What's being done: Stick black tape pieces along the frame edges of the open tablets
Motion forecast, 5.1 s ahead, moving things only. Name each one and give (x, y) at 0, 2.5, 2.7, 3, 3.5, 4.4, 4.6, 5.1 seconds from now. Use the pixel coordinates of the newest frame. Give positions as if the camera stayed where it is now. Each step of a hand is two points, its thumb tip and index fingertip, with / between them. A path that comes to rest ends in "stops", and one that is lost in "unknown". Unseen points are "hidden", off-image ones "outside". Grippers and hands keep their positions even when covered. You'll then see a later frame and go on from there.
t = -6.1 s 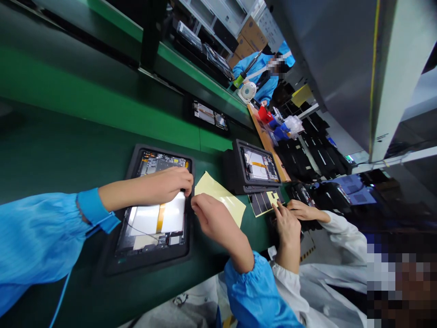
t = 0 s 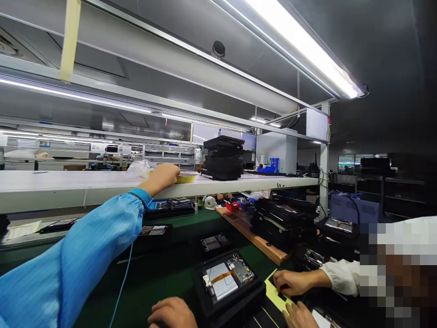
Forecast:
empty yellow backing sheet: (186, 177) (167, 178) stops

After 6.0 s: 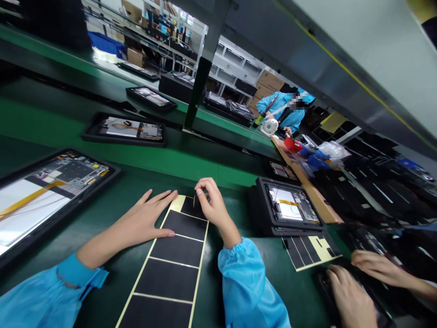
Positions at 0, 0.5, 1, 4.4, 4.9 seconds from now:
open tablet in black tray: (290, 204) (290, 204) (290, 204) (290, 204) (204, 232)
long yellow sheet of black tape pieces: (171, 262) (190, 239) stops
wide black tape piece: (193, 206) (195, 225) (198, 254) (127, 310) (158, 298)
right hand: (197, 189)/(194, 192) (184, 214)/(183, 214) (193, 235)/(196, 238) (241, 228)/(249, 212) (235, 274)/(242, 243)

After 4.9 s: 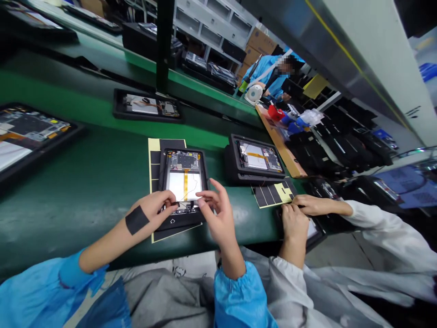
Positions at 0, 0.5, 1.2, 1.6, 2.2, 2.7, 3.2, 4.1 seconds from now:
wide black tape piece: (137, 220) (159, 214) (150, 221) (153, 206) (148, 206) (148, 206) (149, 221) (162, 215)
left hand: (178, 205)/(173, 206) (199, 207)/(201, 209) (183, 210)/(194, 208) (184, 204)/(194, 209) (180, 203)/(193, 209) (180, 203)/(192, 207) (183, 204)/(192, 202) (192, 200)/(191, 206)
right hand: (201, 200)/(209, 180) (211, 198)/(212, 183) (203, 206)/(196, 190) (204, 206)/(197, 186) (203, 206)/(194, 184) (201, 206)/(192, 184) (202, 208)/(203, 190) (218, 209)/(205, 199)

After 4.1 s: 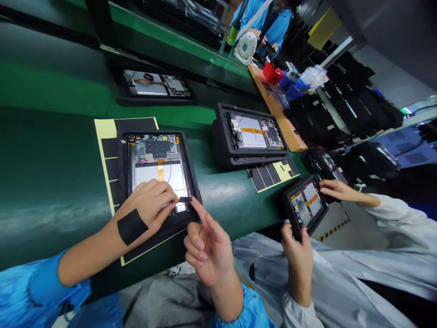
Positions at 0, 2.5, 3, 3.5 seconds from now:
wide black tape piece: (132, 227) hidden (95, 209) (117, 210)
right hand: (206, 213)/(189, 198) (181, 218)/(185, 199) (177, 225)/(186, 203) (172, 230)/(180, 203)

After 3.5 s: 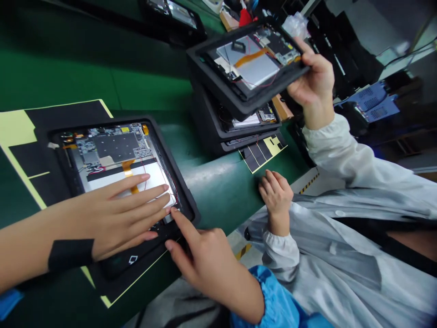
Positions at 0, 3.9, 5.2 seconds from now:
wide black tape piece: (71, 254) (125, 192) hidden
left hand: (153, 231)/(170, 213) (164, 184)/(160, 198) unknown
right hand: (166, 244)/(169, 208) (184, 233)/(179, 203) (183, 223)/(174, 201)

